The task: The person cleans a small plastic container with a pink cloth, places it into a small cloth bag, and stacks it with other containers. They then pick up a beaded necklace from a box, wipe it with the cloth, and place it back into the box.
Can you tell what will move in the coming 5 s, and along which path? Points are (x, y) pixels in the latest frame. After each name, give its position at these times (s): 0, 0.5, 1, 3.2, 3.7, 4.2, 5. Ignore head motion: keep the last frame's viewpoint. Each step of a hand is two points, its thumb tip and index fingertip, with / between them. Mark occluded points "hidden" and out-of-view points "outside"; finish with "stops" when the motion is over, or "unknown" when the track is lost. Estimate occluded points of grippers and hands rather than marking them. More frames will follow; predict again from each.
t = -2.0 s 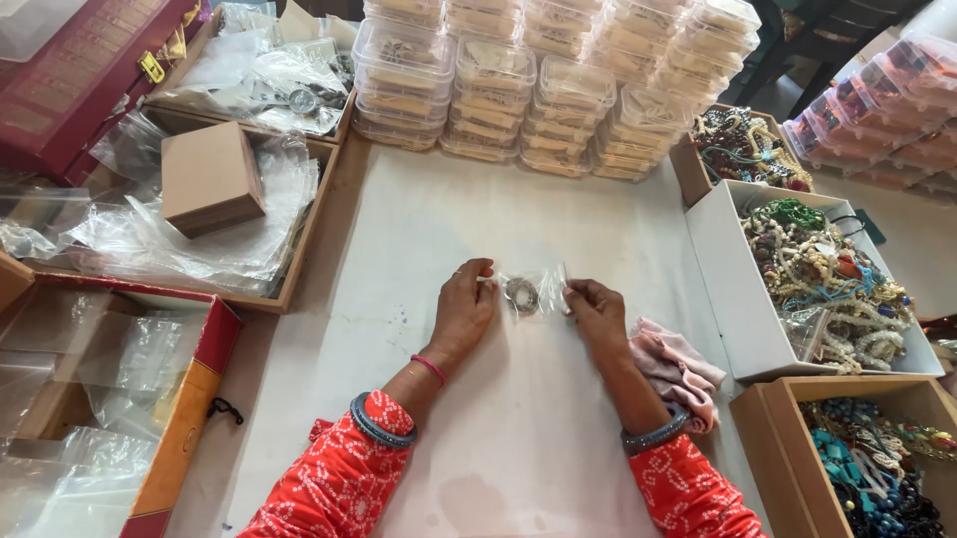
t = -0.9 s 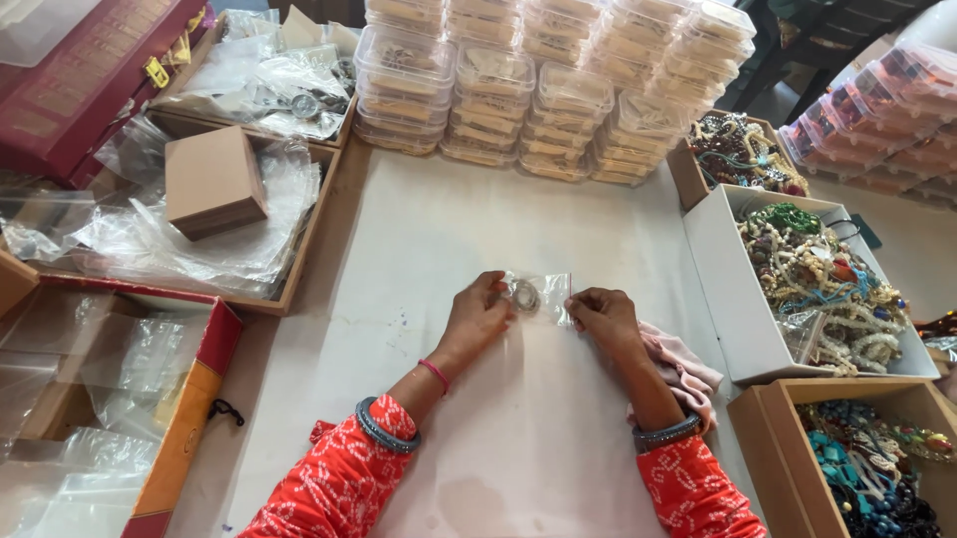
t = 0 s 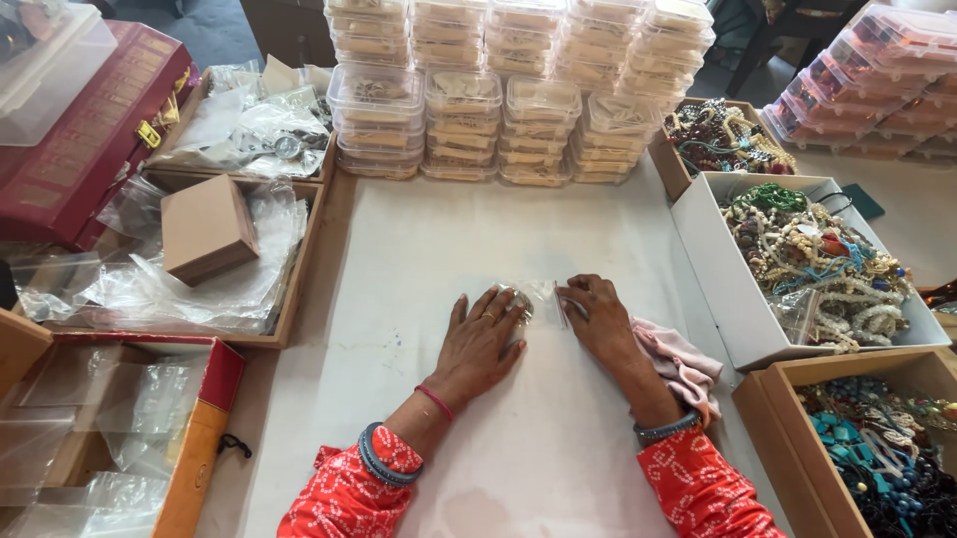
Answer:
right hand: (566, 306)/(560, 291) (565, 305)/(566, 280) (540, 323)/(538, 293) (562, 307)/(562, 289) (557, 307)/(557, 289) (556, 308)/(557, 289) (523, 343)/(520, 317)

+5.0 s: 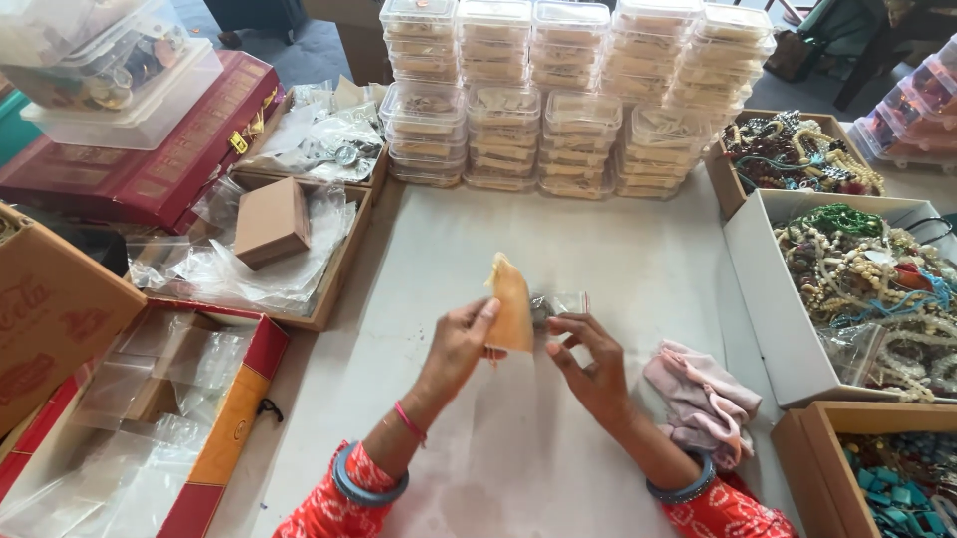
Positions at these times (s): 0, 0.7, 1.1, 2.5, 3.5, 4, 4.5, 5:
small clear zip bag with metal jewelry: (556, 308) (556, 308) (556, 308) (556, 308) (568, 313) (579, 303) (573, 307) (570, 308)
beige drawstring cloth pouch: (510, 306) (515, 324) (504, 324) (512, 347) (498, 312) stops
left hand: (495, 303)/(509, 305) (523, 350)/(525, 344) (515, 361)/(506, 352) (506, 376)/(515, 285) (511, 336)/(483, 264) stops
right hand: (548, 343)/(549, 318) (524, 369)/(521, 343) (529, 358)/(520, 344) (545, 350)/(542, 345) (592, 305)/(615, 290) (607, 294)/(608, 275) (580, 308)/(587, 292) (572, 315)/(580, 299)

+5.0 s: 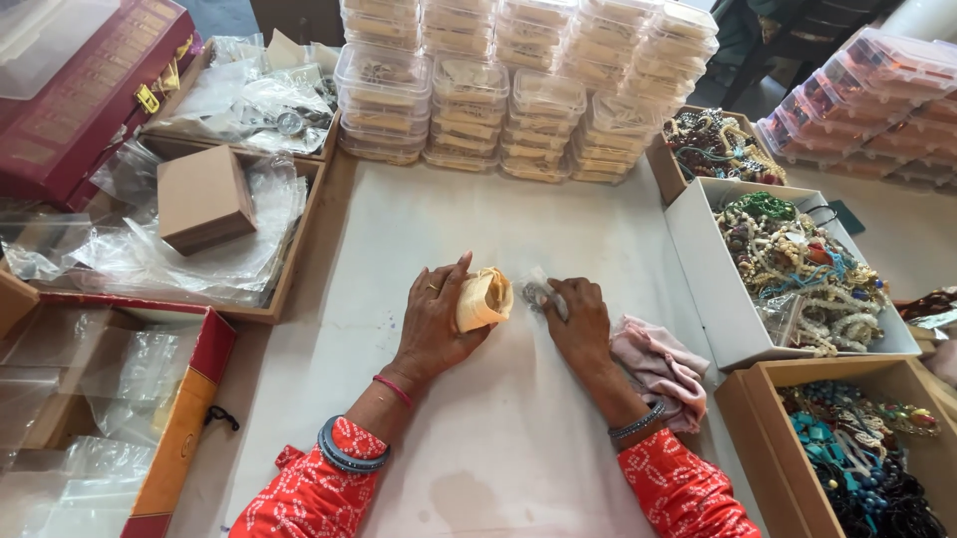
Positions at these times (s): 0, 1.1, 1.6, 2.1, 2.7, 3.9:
small clear zip bag with metal jewelry: (540, 293) (543, 290) (522, 318) (529, 317) (523, 320) hidden
left hand: (493, 323)/(468, 252) (496, 327)/(472, 254) (498, 338)/(492, 266) (518, 358)/(509, 275) (486, 306)/(477, 311) (499, 306)/(493, 311)
right hand: (542, 299)/(548, 284) (561, 301)/(560, 287) (525, 316)/(518, 300) (521, 314)/(521, 303) (523, 314)/(527, 307) (516, 322)/(516, 309)

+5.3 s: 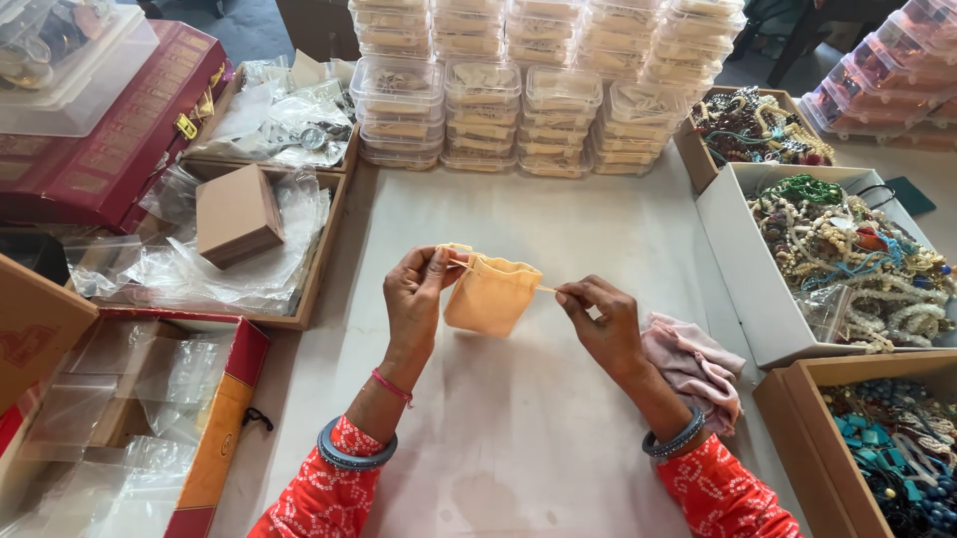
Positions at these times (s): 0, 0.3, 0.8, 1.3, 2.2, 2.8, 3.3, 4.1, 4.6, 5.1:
beige drawstring cloth pouch: (489, 296) (494, 283) (508, 302) (528, 298) (570, 277) stops
left hand: (441, 249)/(456, 253) (413, 238)/(427, 241) (470, 260)/(483, 272) (467, 261)/(472, 245) (521, 346)/(518, 307) (522, 352)/(518, 314) (481, 425)/(486, 379) outside outside outside
right hand: (560, 294)/(560, 288) (576, 282)/(577, 277) (532, 326)/(550, 261) (555, 294)/(561, 283) (563, 291)/(573, 248) (558, 290)/(572, 254) (559, 293)/(571, 257) (575, 282)/(582, 274) (586, 286)/(591, 278) (588, 289)/(592, 282)

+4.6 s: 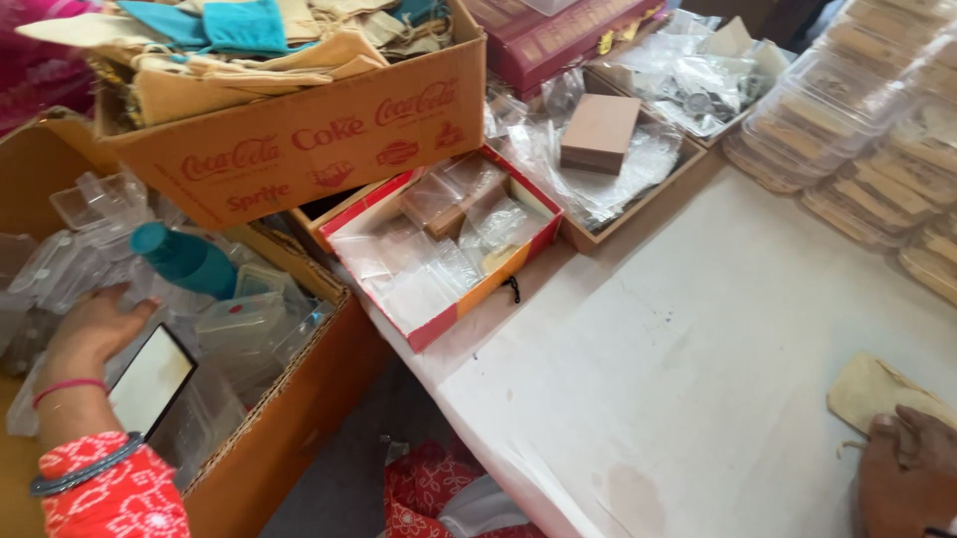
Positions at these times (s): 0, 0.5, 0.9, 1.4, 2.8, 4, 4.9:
small clear plastic container with red dot: (257, 306) (257, 301) (253, 296) (363, 257) (750, 365) (720, 351) (738, 382)
pink cloth: hidden hidden hidden hidden outside (795, 367) (820, 395)
left hand: (158, 299)/(125, 282) (275, 329)/(237, 292) (250, 316)/(225, 299) (378, 304)/(346, 255) (714, 385)/(764, 295) (707, 382)/(757, 282) (729, 405)/(774, 341)
right hand: (885, 426)/(898, 424) (879, 430)/(890, 428) (871, 428)/(885, 428) (875, 430)/(891, 428) outside (744, 362)/(758, 327) (745, 410)/(768, 376)

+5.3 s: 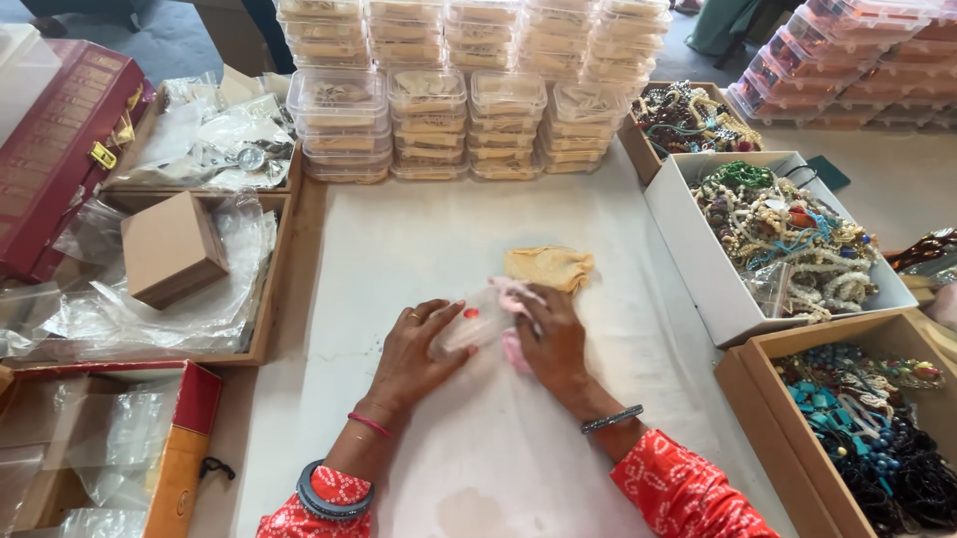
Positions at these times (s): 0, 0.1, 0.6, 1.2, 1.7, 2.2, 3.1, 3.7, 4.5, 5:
small clear plastic container with red dot: (473, 324) (468, 306) (474, 302) (474, 312) (454, 308) (467, 299) (461, 292) (460, 313) (452, 318) (461, 313)
pink cloth: (516, 314) (518, 305) (489, 361) (466, 330) (484, 306) (464, 332) (466, 359) (512, 268) (463, 290) (510, 289)
left hand: (469, 353)/(461, 302) (458, 330)/(448, 298) (470, 341)/(455, 296) (466, 353)/(452, 319) (462, 323)/(421, 275) (431, 301)/(444, 299) (446, 310)/(439, 296) (465, 348)/(416, 271) (461, 352)/(403, 265) (463, 337)/(412, 262)
right hand: (517, 321)/(511, 296) (524, 315)/(517, 289) (495, 353)/(476, 330) (477, 364)/(457, 328) (496, 323)/(490, 287) (481, 352)/(462, 339) (491, 358)/(467, 344) (537, 270)/(536, 240) (469, 312)/(461, 289) (511, 310)/(511, 284)

